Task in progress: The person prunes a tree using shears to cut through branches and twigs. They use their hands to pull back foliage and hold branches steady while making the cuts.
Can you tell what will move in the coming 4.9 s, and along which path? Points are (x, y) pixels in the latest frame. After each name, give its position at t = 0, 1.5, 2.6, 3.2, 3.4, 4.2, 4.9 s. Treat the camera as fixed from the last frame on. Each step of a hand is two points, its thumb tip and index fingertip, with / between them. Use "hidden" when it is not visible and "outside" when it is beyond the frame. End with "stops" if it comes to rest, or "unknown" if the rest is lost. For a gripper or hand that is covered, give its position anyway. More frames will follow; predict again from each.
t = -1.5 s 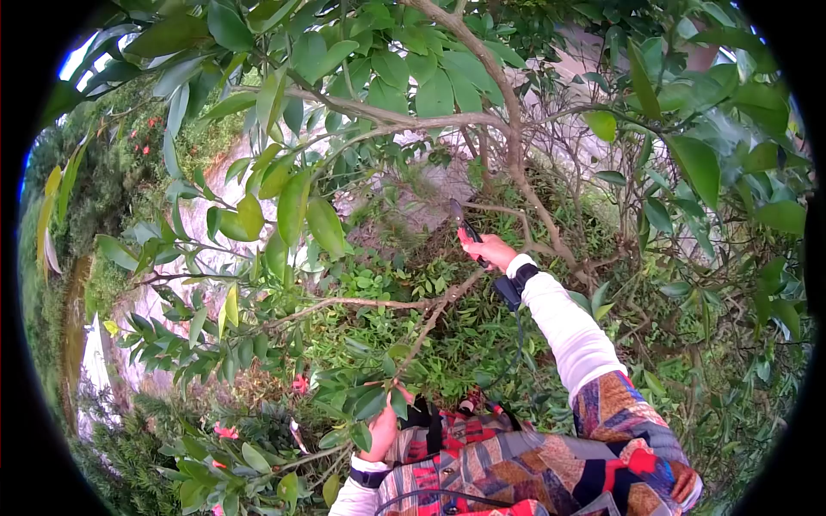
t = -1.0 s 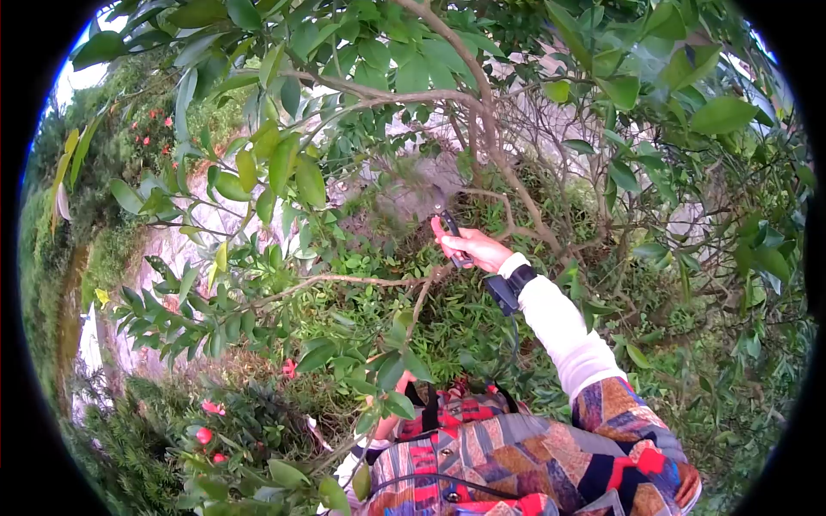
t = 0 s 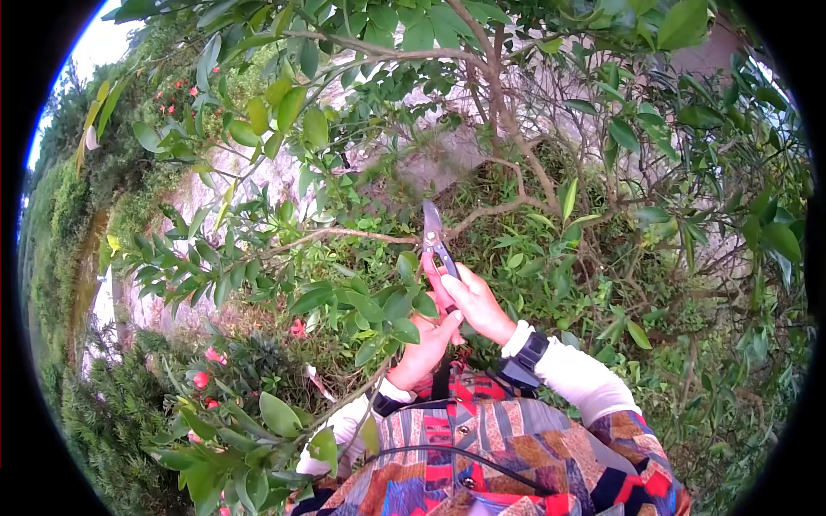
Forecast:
red and black pruning shears: (436, 257) (452, 272) (453, 276) (458, 256) (448, 256) (451, 266) (483, 269)
left hand: (458, 311)/(451, 299) (463, 312)/(469, 296) (470, 314)/(478, 310) (471, 296)/(478, 283) (466, 295)/(470, 284) (472, 315)/(475, 298) (478, 327)/(480, 316)
right hand: (448, 273)/(438, 263) (459, 298)/(445, 281) (460, 313)/(453, 279) (473, 294)/(475, 280) (475, 300)/(483, 294) (482, 326)/(489, 319) (517, 307)/(510, 305)

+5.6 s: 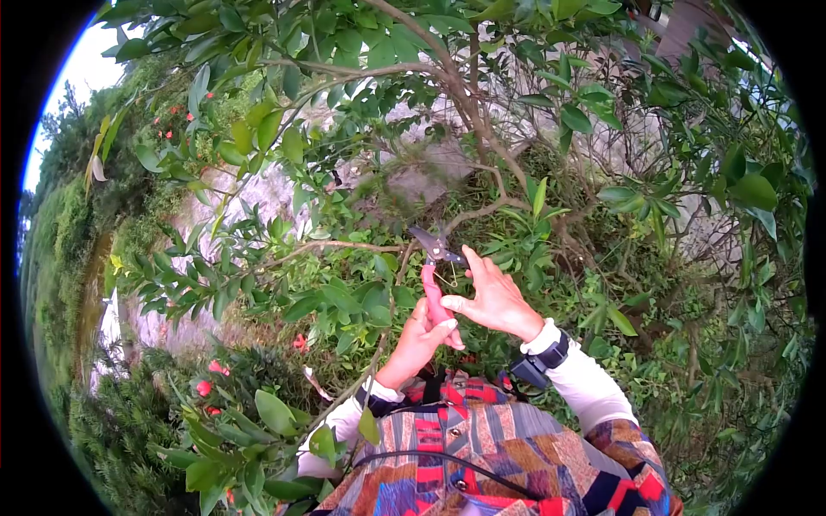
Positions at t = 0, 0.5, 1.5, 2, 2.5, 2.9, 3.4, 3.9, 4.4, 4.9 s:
red and black pruning shears: (435, 268) (438, 265) (423, 237) (425, 196) (421, 185) (392, 213) (438, 184) (438, 179) (447, 181) (445, 183)
forked leafy tree branch: (400, 270) (400, 270) (377, 250) (375, 252) (380, 249) stops
left hand: (452, 317)/(447, 305) (463, 302)/(447, 288) (379, 288)/(372, 268) (364, 293)/(360, 276) (360, 295)/(361, 283) (360, 294)/(361, 286) (360, 291)/(360, 285) (361, 293)/(361, 285) (363, 294)/(362, 287) (367, 298)/(367, 291)
right hand: (442, 303)/(470, 246) (445, 284)/(441, 256) (420, 256)/(425, 220) (417, 190)/(418, 198) (409, 179)/(414, 187) (396, 220)/(395, 219) (432, 182)/(429, 190) (431, 173)/(431, 182) (437, 175)/(435, 184) (435, 180)/(433, 186)

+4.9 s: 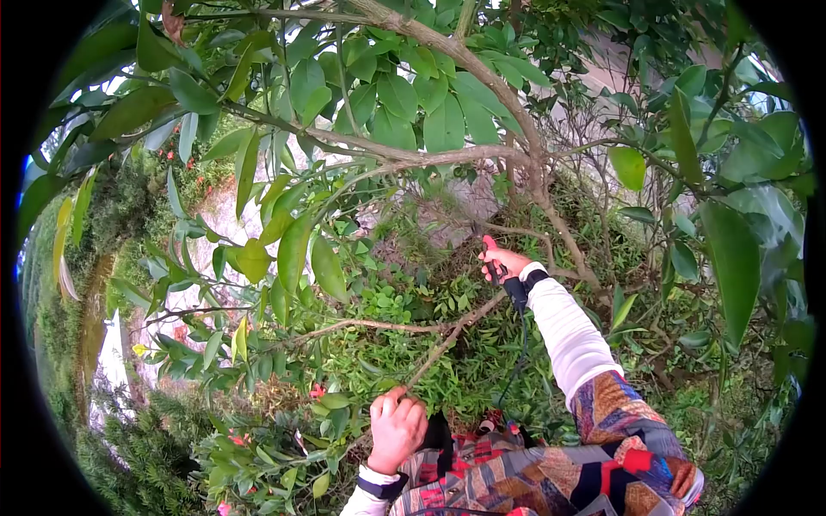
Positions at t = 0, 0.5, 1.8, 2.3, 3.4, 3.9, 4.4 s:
red and black pruning shears: (492, 253) (497, 248) (478, 252) (465, 240) (465, 245) (467, 248) (382, 351)
forked leafy tree branch: (438, 352) (436, 346) (433, 344) (431, 339) (430, 340) (428, 349) (446, 407)
left hand: (421, 408)/(422, 403) (420, 411)/(421, 404) (419, 410)/(420, 404) (419, 410)/(419, 404) (420, 413)/(420, 405) (422, 408)/(421, 402) (406, 383)/(401, 374)
right hand: (482, 250)/(477, 255) (493, 247)/(482, 248) (474, 257)/(479, 261) (459, 243)/(464, 249) (462, 252)/(465, 253) (462, 244)/(456, 249) (406, 356)/(386, 342)

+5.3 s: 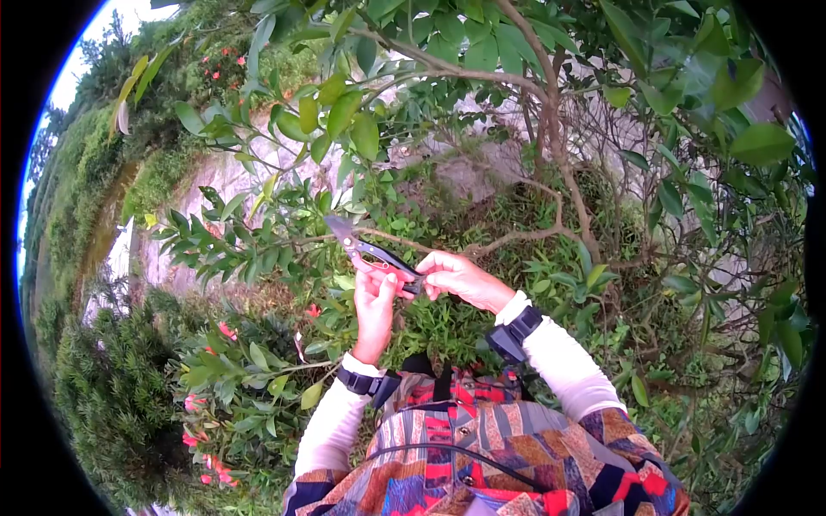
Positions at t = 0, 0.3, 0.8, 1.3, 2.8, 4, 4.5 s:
red and black pruning shears: (372, 255) (374, 248) (395, 244) (413, 249) (481, 163) (484, 163) (492, 162)
forked leafy tree branch: (447, 255) (447, 255) (447, 255) (447, 255) (424, 220) stops
left hand: (389, 269)/(387, 263) (398, 274)/(393, 263) (414, 278)/(405, 264) (434, 283)/(426, 269) (420, 298)/(418, 293) stops
right hand: (428, 272)/(418, 270) (427, 281)/(422, 280) (432, 265)/(453, 197) (424, 305)/(427, 230) (484, 163)/(494, 163) (488, 169)/(497, 166) (486, 158)/(486, 160)

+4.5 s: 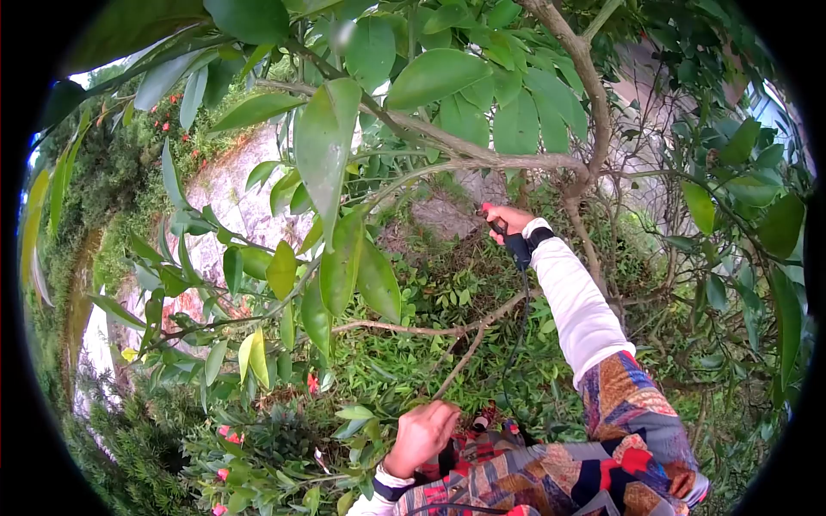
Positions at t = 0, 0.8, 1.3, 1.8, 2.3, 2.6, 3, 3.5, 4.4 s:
red and black pruning shears: (492, 217) (520, 213) (510, 225) (498, 216) (493, 215) (492, 212) (510, 216) (501, 217) (502, 215)
right hand: (486, 215)/(484, 214) (528, 208)/(503, 212) (506, 233)/(509, 239) (509, 222)/(516, 221) (506, 223)/(512, 221) (502, 218)/(509, 218) (510, 213)/(512, 217) (505, 225)/(517, 227) (511, 222)/(520, 220)

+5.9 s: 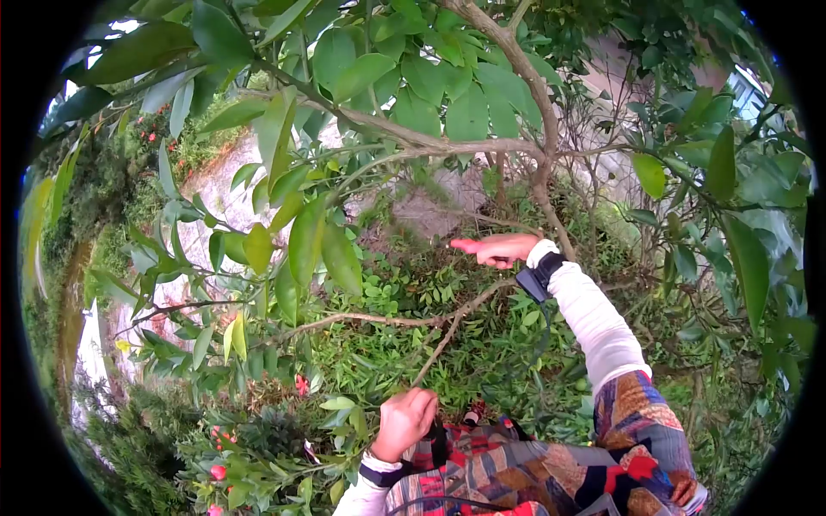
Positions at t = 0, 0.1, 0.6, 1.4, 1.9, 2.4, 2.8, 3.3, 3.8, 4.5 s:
red and black pruning shears: (462, 245) (468, 270) (452, 239) (450, 226) (450, 225) (457, 251) (446, 310) (421, 394) (435, 388) (461, 397)
forked leafy tree branch: (443, 343) (443, 347) (436, 344) (436, 332) (439, 330) (443, 339) (454, 367) (504, 398) stops
left hand: (434, 396)/(432, 397) (436, 398)/(433, 398) (434, 399)/(431, 398) (433, 396)/(430, 392) (432, 397)/(430, 393) (435, 397)/(433, 395) (444, 397)/(439, 388) (429, 400)/(435, 396) (414, 398)/(434, 396) (453, 414)/(462, 405)
right hand: (478, 255)/(487, 261) (482, 274)/(494, 267) (446, 240)/(455, 245) (444, 227)/(451, 237) (445, 228)/(451, 234) (454, 258)/(461, 263) (460, 335)/(452, 303) (448, 427)/(453, 360) (494, 383)/(488, 353) (475, 407)/(476, 365)

